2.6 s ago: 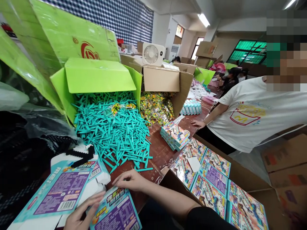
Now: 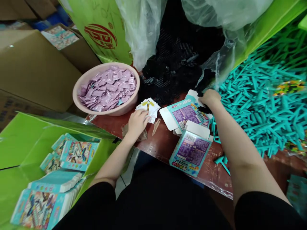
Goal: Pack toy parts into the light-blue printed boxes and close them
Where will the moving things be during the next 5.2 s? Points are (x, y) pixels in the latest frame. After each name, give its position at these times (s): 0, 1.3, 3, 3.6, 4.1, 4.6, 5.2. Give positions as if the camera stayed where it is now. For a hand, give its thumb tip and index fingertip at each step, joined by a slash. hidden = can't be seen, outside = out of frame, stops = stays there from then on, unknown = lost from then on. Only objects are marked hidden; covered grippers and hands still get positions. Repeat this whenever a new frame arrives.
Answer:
light-blue printed box: (192, 151) (189, 153) (187, 160) (187, 160) (186, 160) (184, 163) (186, 168)
white pickaxe instruction card: (148, 109) (182, 124) hidden hidden hidden hidden hidden
clear bag of colorful small parts: hidden hidden outside (222, 144) (247, 157) (201, 148) hidden
left hand: (149, 119)/(147, 115) (175, 121)/(178, 116) (204, 111)/(204, 113) (221, 148)/(215, 141) (198, 147)/(198, 140) (185, 149)/(186, 147) (190, 155)/(191, 153)
right hand: (199, 100)/(204, 97) (201, 140)/(198, 135) outside (238, 139)/(239, 137) (260, 151)/(259, 149) (201, 143)/(200, 137) (197, 155)/(197, 159)

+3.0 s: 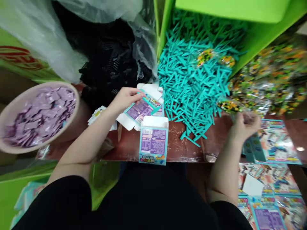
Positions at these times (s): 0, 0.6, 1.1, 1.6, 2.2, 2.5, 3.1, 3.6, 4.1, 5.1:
light-blue printed box: (153, 142) (153, 142) (152, 145) (152, 148) (156, 152) (155, 148) (154, 150) (152, 161) (153, 162) (284, 144)
clear bag of colorful small parts: (232, 107) (168, 118) (190, 119) (156, 129) hidden hidden hidden hidden hidden hidden
left hand: (143, 95)/(145, 96) (166, 121)/(164, 117) (152, 129)/(152, 123) (142, 136)/(144, 134) (147, 139)/(149, 137) (145, 140)/(142, 128) (146, 139)/(148, 136) (148, 146)/(149, 144) (149, 145)/(150, 144) (148, 118)/(145, 107)
right hand: (236, 113)/(240, 115) (175, 108)/(179, 106) (193, 110)/(196, 109) (154, 125)/(154, 119) (154, 136)/(159, 139) (170, 137)/(170, 129) (165, 138)/(164, 134) (166, 148)/(163, 143) (165, 146)/(160, 143) (295, 167)/(290, 150)

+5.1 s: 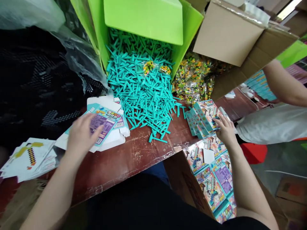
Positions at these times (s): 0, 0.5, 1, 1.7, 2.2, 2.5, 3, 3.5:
light-blue printed box: (211, 115) (212, 114) (225, 116) (234, 125) (237, 127) (236, 128) (243, 121) (225, 118)
stack of closed light-blue boxes: (198, 123) (198, 123) (212, 119) (215, 126) (217, 126) (217, 127) (223, 123) (211, 122)
left hand: (105, 127)/(98, 116) (179, 128)/(178, 125) (209, 121)/(203, 118) (203, 140)/(205, 122) (217, 128)/(202, 113) (220, 131)/(204, 115) (217, 129)/(212, 122) (211, 125)/(208, 127)
right hand: (218, 127)/(213, 118) (216, 117)/(218, 112) unknown

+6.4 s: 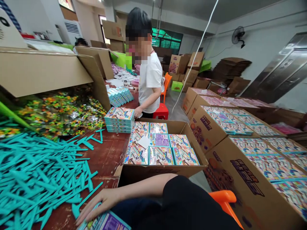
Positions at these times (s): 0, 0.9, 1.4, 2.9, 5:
light-blue printed box: (106, 224) outside outside stops
right hand: (89, 226)/(83, 227) (41, 229)/(36, 212) outside unknown

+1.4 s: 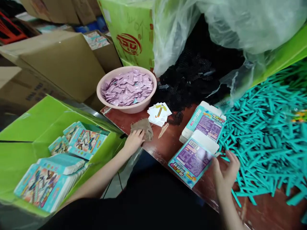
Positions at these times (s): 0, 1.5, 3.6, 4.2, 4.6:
teal plastic toy pickaxe: hidden hidden (227, 156) (235, 139) (190, 141)
left hand: (145, 137)/(146, 132) (158, 117)/(161, 117) (223, 152)/(223, 154) (236, 137)/(233, 135) (190, 138)/(190, 139)
right hand: (212, 157)/(223, 149) (185, 104)/(186, 98) (265, 193)/(256, 189) unknown

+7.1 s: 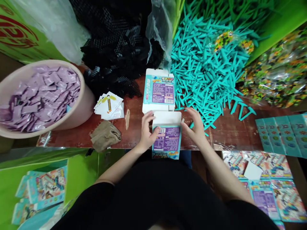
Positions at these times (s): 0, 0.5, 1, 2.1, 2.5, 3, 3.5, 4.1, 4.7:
light-blue printed box: (166, 139) (167, 143) (167, 143) outside outside outside outside hidden hidden
light-blue printed box: (160, 91) (160, 91) (160, 91) (158, 97) (157, 97) (164, 91) (173, 100) (168, 136) (170, 140)
left hand: (159, 127)/(157, 119) (162, 128)/(164, 123) (163, 123)/(162, 124) (152, 102)/(143, 90) (149, 102)/(144, 96) (152, 97)/(147, 86) (166, 104)/(153, 88) (164, 120)/(161, 123) (167, 121)/(166, 120)
right hand: (178, 122)/(178, 112) (181, 127)/(177, 121) (174, 123)/(170, 124) outside (228, 122)/(227, 112) (173, 95)/(182, 84) unknown

